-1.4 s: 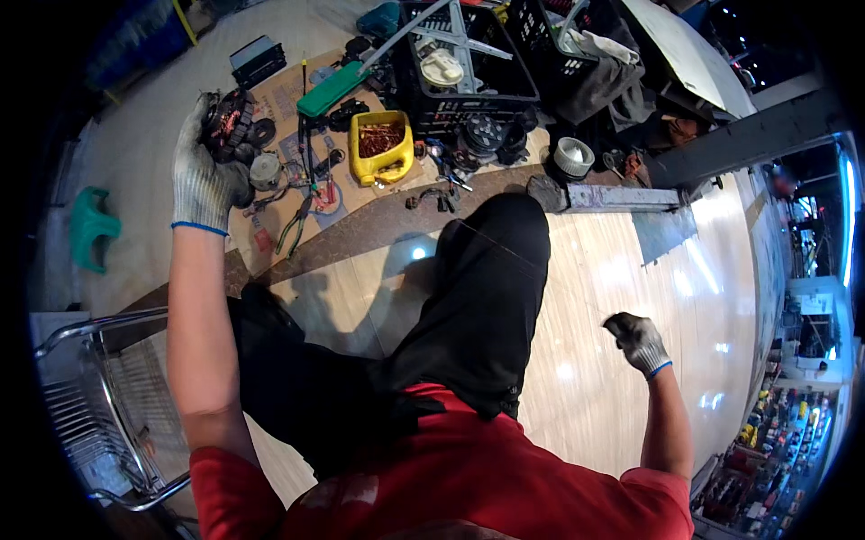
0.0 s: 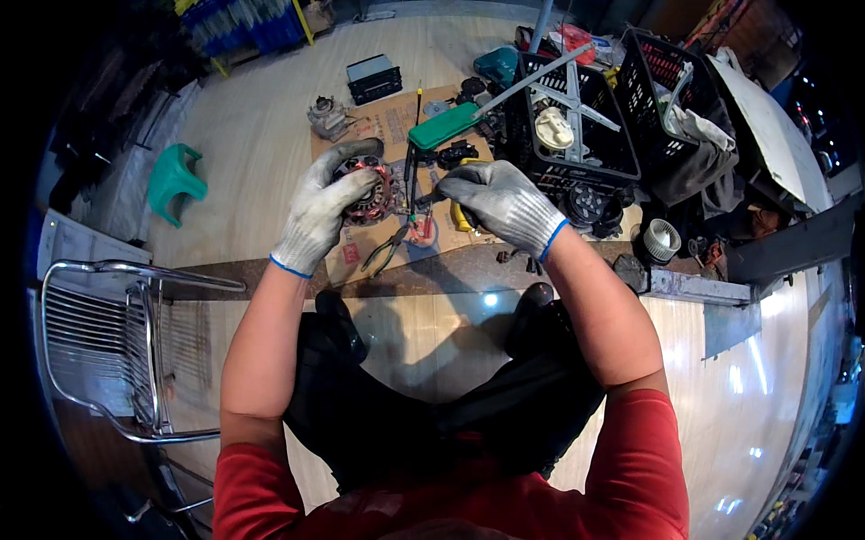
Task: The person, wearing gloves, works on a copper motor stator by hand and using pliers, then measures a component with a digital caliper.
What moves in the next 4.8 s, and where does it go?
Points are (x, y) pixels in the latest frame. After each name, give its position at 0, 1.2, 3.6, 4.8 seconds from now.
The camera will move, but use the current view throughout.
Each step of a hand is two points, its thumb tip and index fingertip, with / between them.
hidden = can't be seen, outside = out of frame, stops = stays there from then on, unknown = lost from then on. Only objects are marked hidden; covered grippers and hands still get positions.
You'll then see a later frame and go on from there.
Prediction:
copper-wound motor armature: (362, 188) (420, 195) (394, 143) (384, 182)
thin copper wire strand: (422, 200) (530, 354) (513, 382) hidden
left hand: (367, 169)/(371, 149) (395, 172)/(405, 162) (233, 160)/(239, 131) (374, 153)/(383, 154)
right hand: (444, 185)/(446, 197) (406, 224)/(424, 181) (407, 171)/(397, 145) (415, 219)/(419, 217)

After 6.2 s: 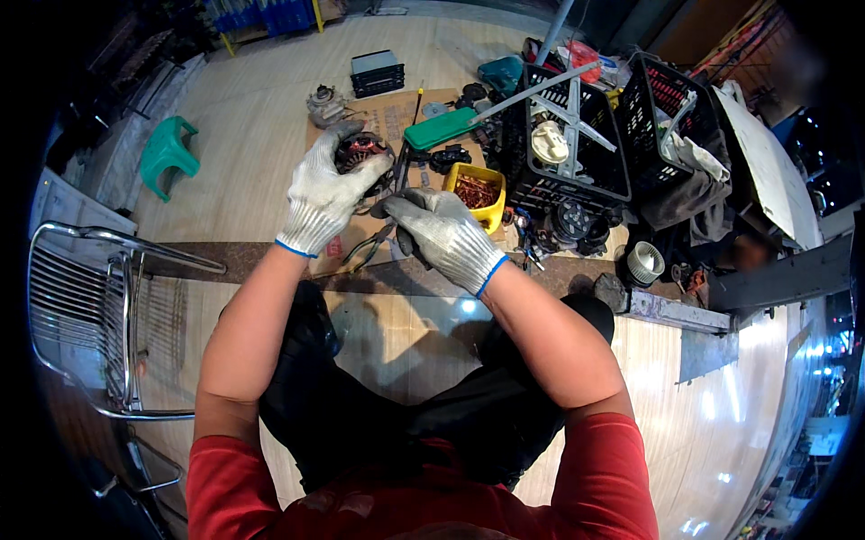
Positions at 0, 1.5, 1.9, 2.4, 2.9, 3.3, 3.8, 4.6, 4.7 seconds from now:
copper-wound motor armature: (364, 162) (405, 169) (383, 162) (355, 170) (362, 160) (332, 138) (346, 165) (329, 182) (318, 170)
thin copper wire strand: hidden (495, 356) hidden hidden hidden hidden (471, 385) (523, 342) hidden
left hand: (386, 160)/(354, 128) (398, 136)/(412, 133) (371, 125)/(383, 123) (362, 145)/(363, 141) (364, 146)/(361, 131) (347, 133)/(339, 125) (359, 150)/(340, 129) (325, 148)/(344, 148) (306, 132)/(331, 139)
right hand: (388, 204)/(384, 215) outside (661, 409)/(671, 398) (359, 193)/(359, 208) (366, 206)/(361, 196) (348, 261)/(345, 245) (380, 215)/(376, 209) (406, 208)/(409, 224) (401, 234)/(404, 242)

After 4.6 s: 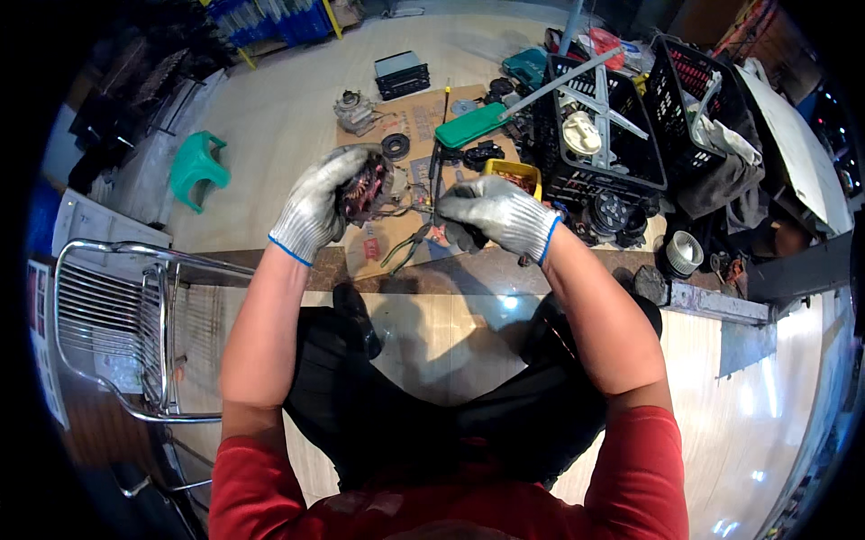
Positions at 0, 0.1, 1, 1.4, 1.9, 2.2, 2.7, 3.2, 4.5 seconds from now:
copper-wound motor armature: (362, 186) (350, 175) (369, 166) (365, 169) (385, 172) (383, 188) (370, 175) (379, 165) (429, 162)
thin copper wire strand: (564, 340) hidden hidden hidden (555, 358) (564, 336) (566, 348) (508, 393) hidden
left hand: (355, 153)/(374, 152) (334, 138)/(360, 144) (359, 134)/(372, 133) (360, 139)/(366, 138) (405, 159)/(379, 140) (384, 157)/(393, 151) (356, 135)/(374, 144) (370, 134)/(390, 136) (427, 132)/(436, 130)
right hand: (441, 208)/(446, 224) (438, 234)/(442, 242) (419, 231)/(407, 215) (421, 270)/(416, 238) (424, 206)/(421, 215) (459, 195)/(460, 209) (438, 233)/(447, 202) (420, 219)/(405, 202) outside

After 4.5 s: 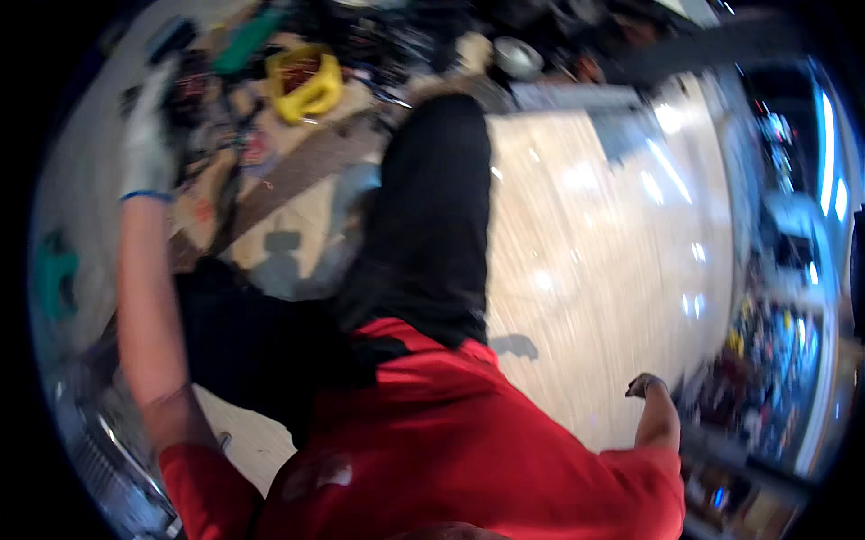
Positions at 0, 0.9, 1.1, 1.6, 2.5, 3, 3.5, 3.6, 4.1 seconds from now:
copper-wound motor armature: (184, 97) (133, 152) (138, 150) (124, 168) (145, 130) (128, 131) (140, 129) (137, 132) (125, 144)
left hand: (168, 73)/(181, 67) (133, 130)/(123, 131) (138, 131)/(128, 128) (102, 150)/(120, 129) (125, 117)/(137, 106) (109, 115)/(112, 113) (139, 107)/(124, 109) (138, 109)/(120, 111) (101, 131)/(118, 113)
right hand: (636, 393)/(640, 384) (164, 164)/(174, 176) (164, 144)/(169, 158) (195, 132)/(206, 144) (180, 146)/(171, 139) (199, 191)/(194, 182) (187, 157)/(172, 159) (186, 152)/(176, 152) (211, 119)/(215, 121)

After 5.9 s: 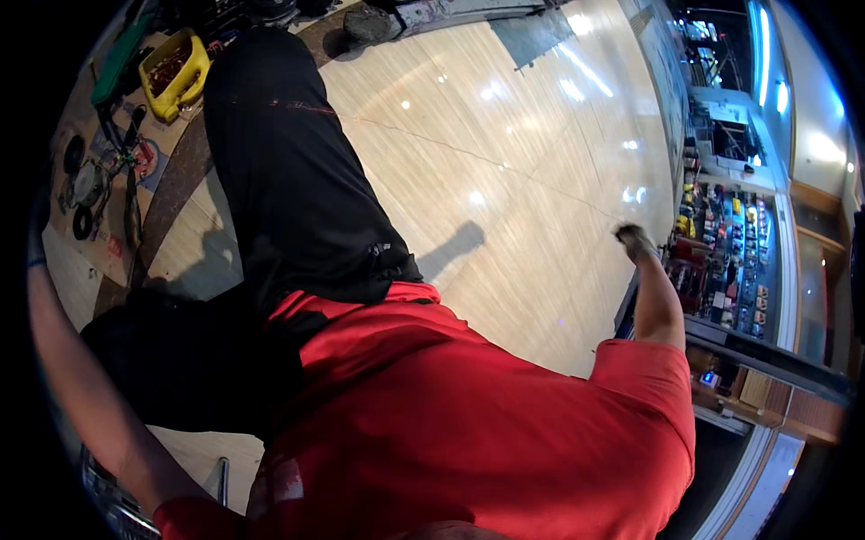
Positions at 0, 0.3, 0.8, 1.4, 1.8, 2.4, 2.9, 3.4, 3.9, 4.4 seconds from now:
thin copper wire strand: (354, 117) (328, 212) (302, 202) (186, 162) (193, 146) (204, 126) (213, 110) (218, 151) (228, 196) (220, 248)
right hand: (613, 230)/(609, 227) (631, 291)/(633, 290) outside unknown

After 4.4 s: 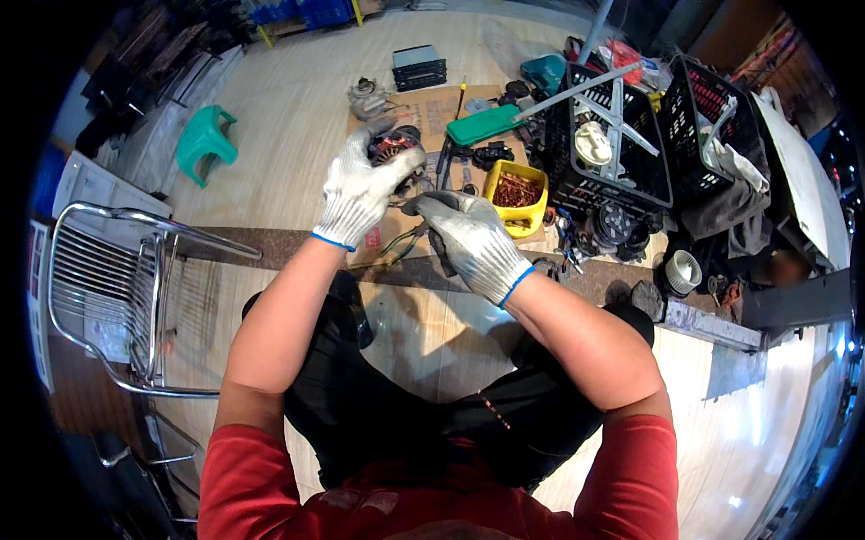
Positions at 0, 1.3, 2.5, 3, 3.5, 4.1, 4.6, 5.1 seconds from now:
copper-wound motor armature: (395, 157) (313, 146) (342, 148) (319, 130) (378, 134) (386, 131) (381, 127) (386, 132)
thin copper wire strand: (495, 410) (517, 428) hidden hidden hidden hidden hidden hidden
yellow-handled pliers: hidden hidden hidden hidden (430, 143) (477, 128) (456, 145) (451, 147)
left hand: (419, 153)/(385, 130) (267, 145)/(282, 124) (355, 165)/(331, 116) (313, 131)/(310, 101) (390, 151)/(375, 102) (393, 144)/(379, 99) (385, 137)/(373, 93) (391, 135)/(380, 98)
right hand: (419, 201)/(410, 211) (544, 232)/(556, 243) (495, 233)/(503, 227) (506, 207)/(509, 198) (450, 168)/(435, 127) (460, 147)/(461, 129) (473, 153)/(468, 115) (472, 143)/(468, 111)

